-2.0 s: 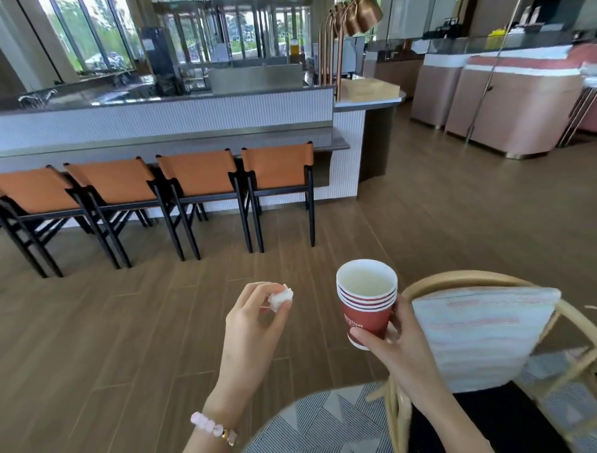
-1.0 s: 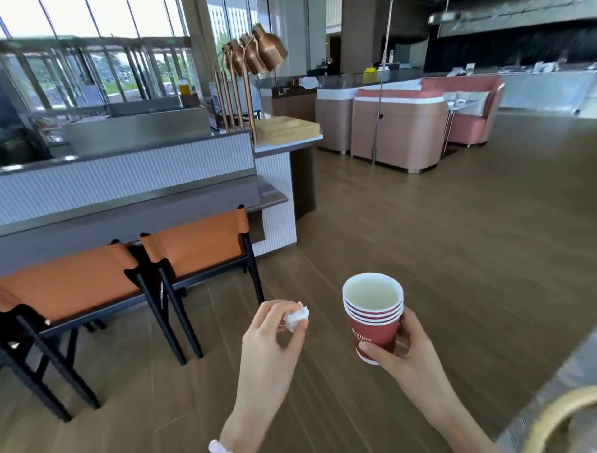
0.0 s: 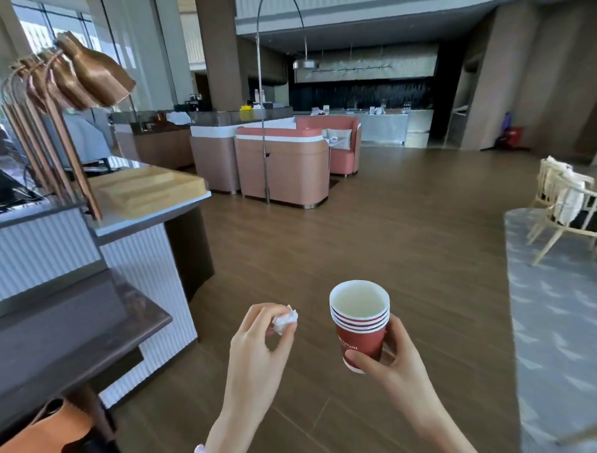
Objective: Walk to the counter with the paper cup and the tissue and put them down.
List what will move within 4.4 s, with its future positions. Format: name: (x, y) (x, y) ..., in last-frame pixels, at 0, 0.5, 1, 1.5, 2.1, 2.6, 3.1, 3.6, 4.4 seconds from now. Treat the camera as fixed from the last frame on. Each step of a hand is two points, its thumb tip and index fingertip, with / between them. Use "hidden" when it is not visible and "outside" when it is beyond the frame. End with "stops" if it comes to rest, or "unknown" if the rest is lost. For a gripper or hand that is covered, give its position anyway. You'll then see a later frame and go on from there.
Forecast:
small crumpled white tissue: (285, 320) (296, 245) (327, 194) (326, 171) (319, 154) (318, 144) (292, 139) (266, 138) (231, 135)
stack of red paper cups: (360, 325) (342, 254) (358, 200) (349, 176) (337, 158) (333, 147) (306, 142) (276, 140) (238, 136)
left hand: (296, 327)/(296, 318) (298, 251)/(301, 244) (329, 198)/(331, 192) (327, 174)/(329, 169) (320, 156)/(322, 153) (319, 145)/(320, 143) (293, 140)/(294, 138) (267, 138)/(267, 137) (232, 135)/(232, 134)
right hand: (347, 364)/(361, 315) (331, 271)/(343, 249) (350, 211)/(359, 197) (343, 184)/(350, 174) (332, 164)/(337, 156) (330, 152)/(333, 147) (304, 147)/(305, 141) (276, 144)/(275, 139) (239, 139)/(237, 136)

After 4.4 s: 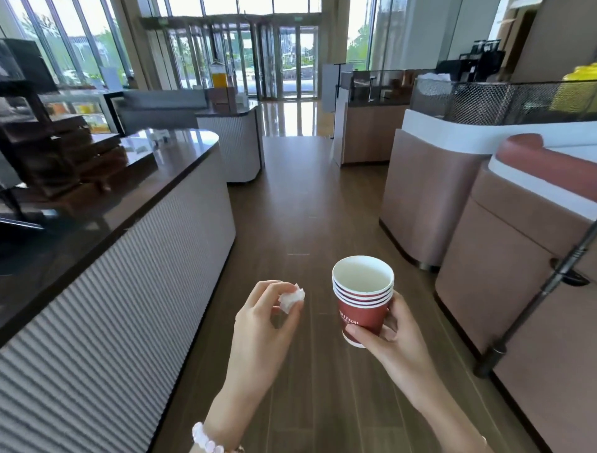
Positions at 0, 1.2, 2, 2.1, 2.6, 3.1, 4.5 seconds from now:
small crumpled white tissue: (291, 299) (286, 135) (295, 112) (296, 111) (305, 107) (312, 104) (385, 96)
stack of red paper cups: (363, 301) (310, 140) (312, 117) (313, 115) (321, 109) (327, 106) (392, 100)
left hand: (302, 299)/(300, 294) (290, 136)/(290, 134) (297, 113)/(297, 111) (298, 111)/(298, 110) (307, 107)/(307, 106) (314, 104)/(314, 103) (386, 96)/(386, 95)
right hand: (349, 336)/(361, 293) (305, 149)/(310, 138) (307, 123)/(312, 115) (308, 121)/(313, 114) (317, 114)/(321, 108) (324, 110)/(328, 105) (387, 103)/(394, 99)

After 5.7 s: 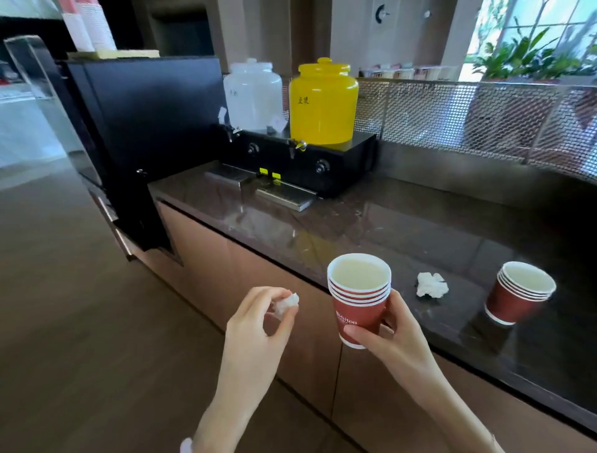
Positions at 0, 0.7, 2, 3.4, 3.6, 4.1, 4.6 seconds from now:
small crumpled white tissue: (285, 304) (377, 240) (407, 278) hidden hidden hidden hidden
stack of red paper cups: (359, 300) (453, 261) (496, 272) (552, 252) (547, 253) (537, 267) (523, 281)
left hand: (297, 306)/(294, 299) (385, 242)/(386, 238) (410, 284)/(417, 272) (450, 244)/(446, 235) (450, 245)/(447, 235) (448, 251)/(445, 242) (445, 252)/(443, 244)
right hand: (346, 336)/(357, 295) (425, 279)/(455, 254) (464, 284)/(500, 265) (514, 266)/(560, 251) (514, 268)/(554, 252) (504, 278)/(542, 264) (496, 283)/(552, 270)

